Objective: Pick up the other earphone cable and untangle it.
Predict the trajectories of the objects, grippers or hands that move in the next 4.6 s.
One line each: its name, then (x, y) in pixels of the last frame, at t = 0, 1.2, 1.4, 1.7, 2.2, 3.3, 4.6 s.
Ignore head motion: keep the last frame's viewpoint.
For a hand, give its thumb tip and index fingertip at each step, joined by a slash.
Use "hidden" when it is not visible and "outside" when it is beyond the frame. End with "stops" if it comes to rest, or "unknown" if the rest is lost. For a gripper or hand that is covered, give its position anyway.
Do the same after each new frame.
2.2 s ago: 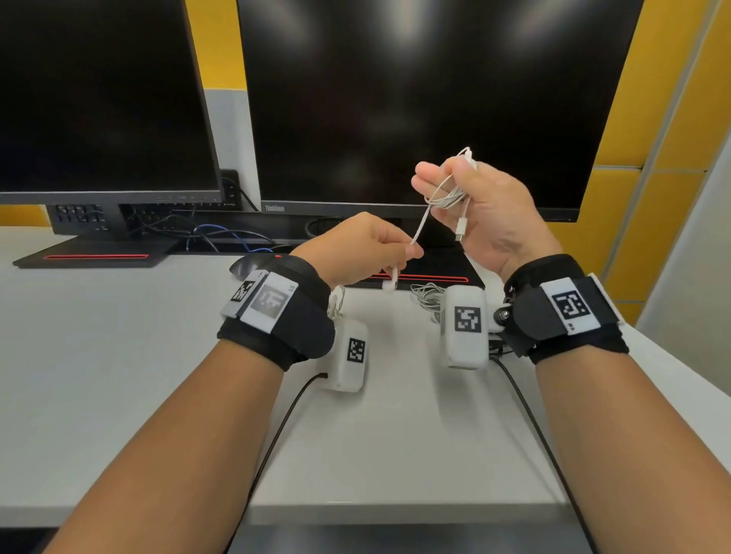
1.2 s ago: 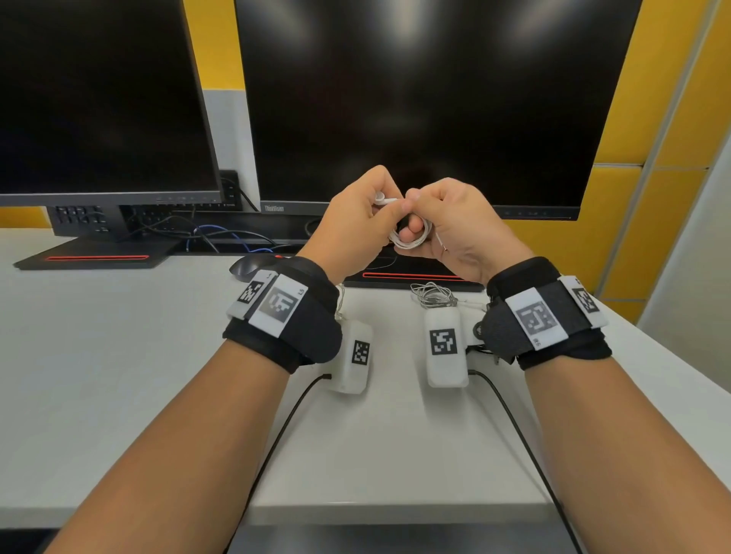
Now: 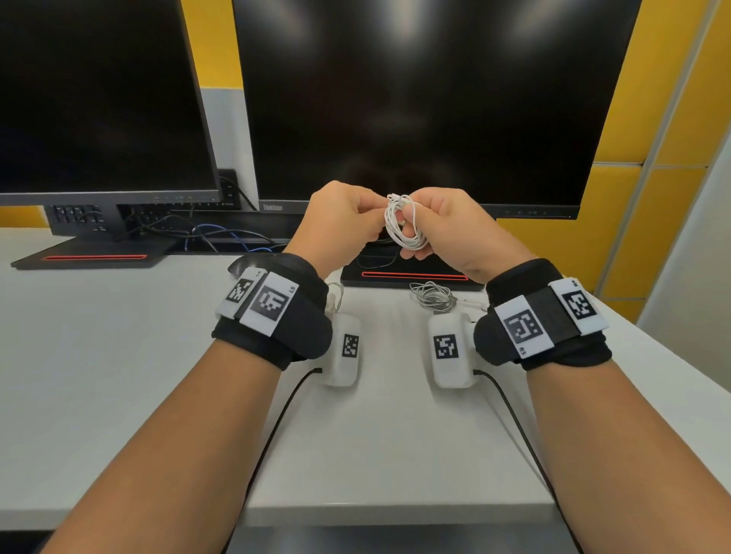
coiled white earphones: (404, 222) (398, 227) (395, 224) (400, 222) (403, 223) (409, 230) (430, 297)
left hand: (394, 202)/(400, 203) (397, 223)/(403, 216) (393, 219)/(403, 214) (398, 221)/(405, 215) (406, 224)/(407, 214) (390, 202)/(389, 203) (415, 288)/(412, 285)
right hand: (399, 203)/(387, 216) (394, 213)/(392, 216) (395, 214)/(393, 215) (400, 221)/(397, 214) (397, 219)/(396, 214) (407, 217)/(392, 206) (446, 289)/(430, 292)

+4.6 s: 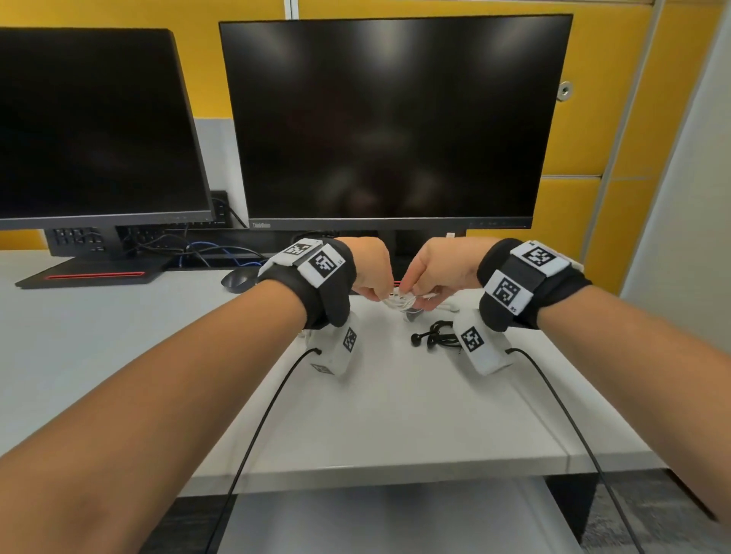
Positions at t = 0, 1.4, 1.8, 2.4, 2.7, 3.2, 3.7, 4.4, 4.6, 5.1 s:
coiled white earphones: (400, 299) (368, 316) stops
tangled white earphones: hidden (311, 326) (323, 227) (328, 213) (323, 221) (318, 221) (325, 232) (281, 223) (304, 236) (319, 232)
left hand: (388, 293)/(386, 290) (301, 326)/(302, 326) (313, 184)/(300, 181) (318, 203)/(315, 199) (308, 205)/(312, 197) (295, 219)/(312, 201) (308, 225)/(308, 222) (273, 209)/(267, 211) (301, 222)/(293, 217) (304, 216)/(302, 216)
right hand: (414, 292)/(401, 296) (342, 309)/(334, 302) (324, 230)/(321, 232) (330, 200)/(319, 200) (330, 211)/(340, 199) (320, 227)/(313, 213) (329, 229)/(326, 216) (373, 214)/(362, 213) (324, 210)/(322, 213) (347, 222)/(342, 218)

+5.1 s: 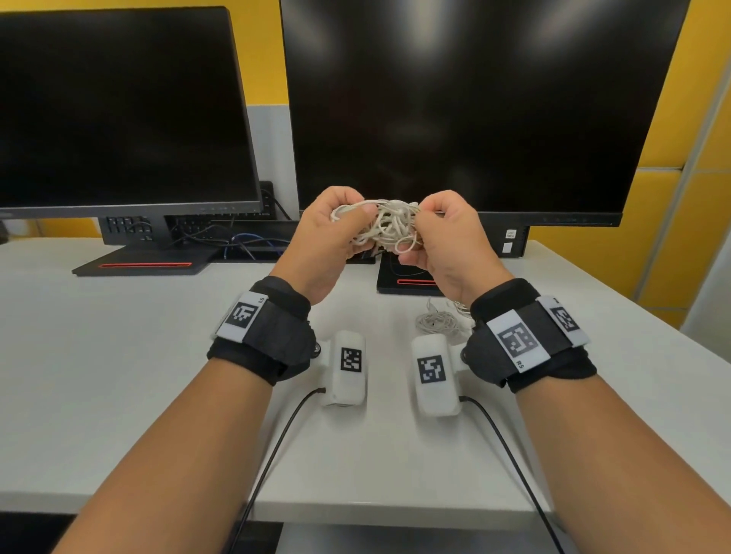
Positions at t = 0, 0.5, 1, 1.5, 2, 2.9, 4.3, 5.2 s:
tangled white earphones: (388, 225) (385, 224) (400, 208) (393, 214) (394, 212) (375, 219) (392, 203) (369, 201)
left hand: (372, 206)/(370, 207) (375, 223)/(363, 204) (382, 211)/(381, 192) (382, 230)/(370, 225) (367, 226)/(386, 202) (359, 191)/(355, 204) (377, 224)/(398, 191) (370, 213)/(382, 214)
right hand: (417, 214)/(412, 210) (406, 214)/(403, 201) (388, 218)/(394, 208) (397, 226)/(396, 211) (403, 214)/(390, 203) (396, 193)/(392, 214) (385, 211)/(383, 197) (363, 226)/(370, 219)

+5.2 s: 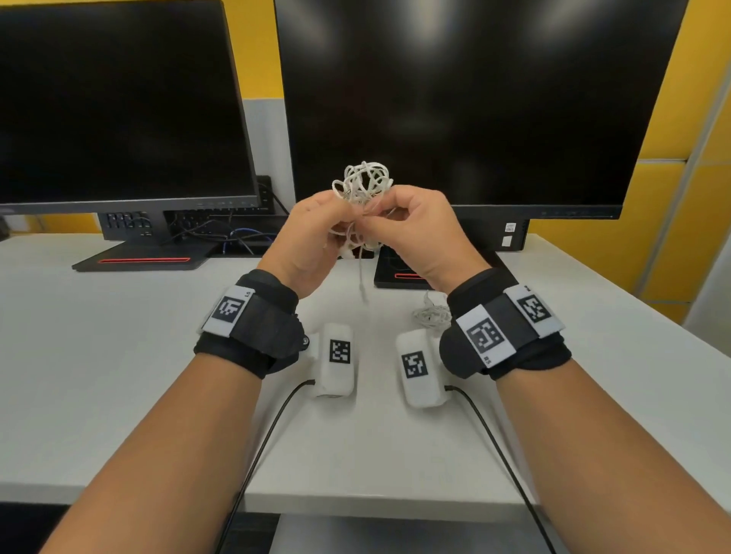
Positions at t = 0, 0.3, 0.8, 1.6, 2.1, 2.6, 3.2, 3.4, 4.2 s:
tangled white earphones: (363, 194) (374, 198) (384, 200) (372, 214) (371, 219) (366, 215) (381, 213) (382, 204) (366, 225)
left hand: (364, 207)/(375, 208) (346, 205)/(340, 211) (361, 196)/(373, 187) (363, 226)/(355, 197) (341, 166)/(370, 189) (363, 214)/(349, 184) (390, 227)/(382, 194) (380, 227)/(376, 183) (350, 205)/(342, 216)
right hand: (357, 220)/(364, 213) (409, 193)/(407, 201) (420, 192)/(418, 175) (407, 200)/(402, 198) (389, 216)/(385, 220) (380, 243)/(364, 201) (398, 184)/(386, 210) (397, 171)/(371, 207) (393, 215)/(396, 197)

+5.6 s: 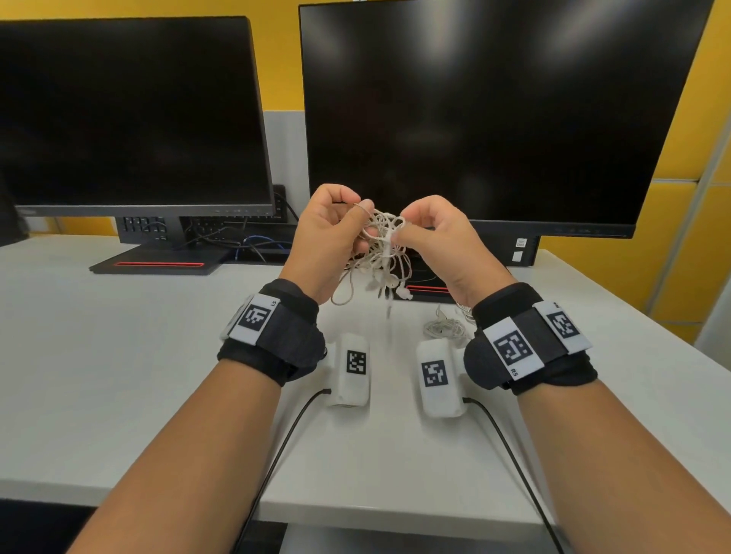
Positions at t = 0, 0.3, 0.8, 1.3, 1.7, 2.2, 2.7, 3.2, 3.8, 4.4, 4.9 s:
tangled white earphones: (383, 250) (390, 244) (399, 247) (387, 251) (392, 233) (400, 232) (383, 232) (394, 259) (396, 251) (411, 239) (397, 242)
left hand: (364, 205)/(360, 202) (367, 207)/(379, 179) (395, 243)/(396, 226) (348, 226)/(361, 210) (355, 206)/(357, 193) (379, 235)/(374, 215) (338, 216)/(331, 196) (367, 214)/(365, 197) (370, 214)/(370, 211) (365, 205)/(365, 220) (369, 203)/(366, 219)
right hand: (393, 231)/(396, 214) (392, 223)/(392, 218) (408, 208)/(402, 220) (399, 210)/(399, 235) (393, 229)/(400, 234) (402, 227)/(403, 214) (416, 231)/(410, 224) (375, 234)/(378, 236) (400, 240)/(395, 234) (419, 198)/(410, 218) (410, 219)/(406, 223)

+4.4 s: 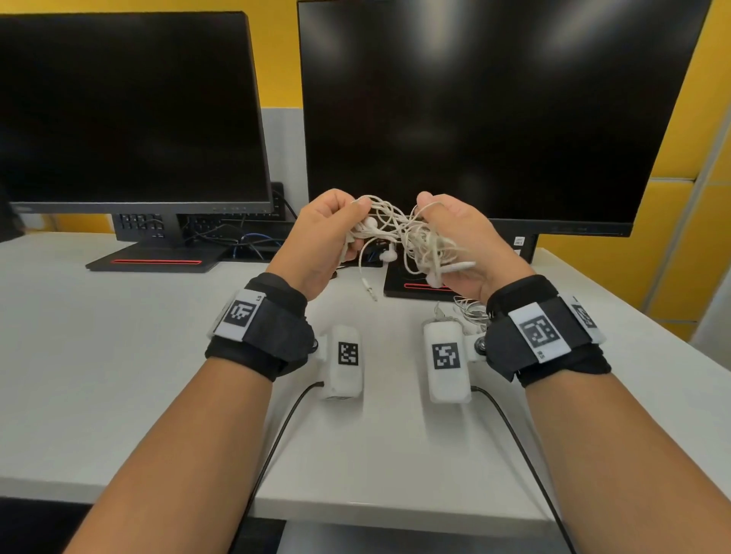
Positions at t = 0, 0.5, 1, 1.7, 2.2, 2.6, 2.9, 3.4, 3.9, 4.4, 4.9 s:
tangled white earphones: (409, 236) (396, 239) (387, 240) (403, 234) (407, 233) (397, 219) (398, 218) (397, 233) (373, 221) (387, 257) (396, 253)
left hand: (364, 202)/(364, 217) (367, 200)/(365, 216) (357, 198)/(376, 224) (362, 214)/(362, 216) (386, 249)/(386, 248) (371, 211)/(362, 211) (355, 213)/(360, 228) (394, 235)/(393, 222) (378, 220)/(364, 213) (377, 233)/(374, 219) (377, 219)/(387, 222)
right hand: (418, 196)/(409, 216) (408, 217)/(404, 221) (383, 242)/(380, 246) (407, 219)/(414, 227) (405, 217)/(412, 214) (410, 206)/(411, 210) (418, 201)/(410, 207) (399, 236)/(390, 208) (399, 226)/(400, 204) (394, 237)/(386, 220) (398, 223)/(395, 208)

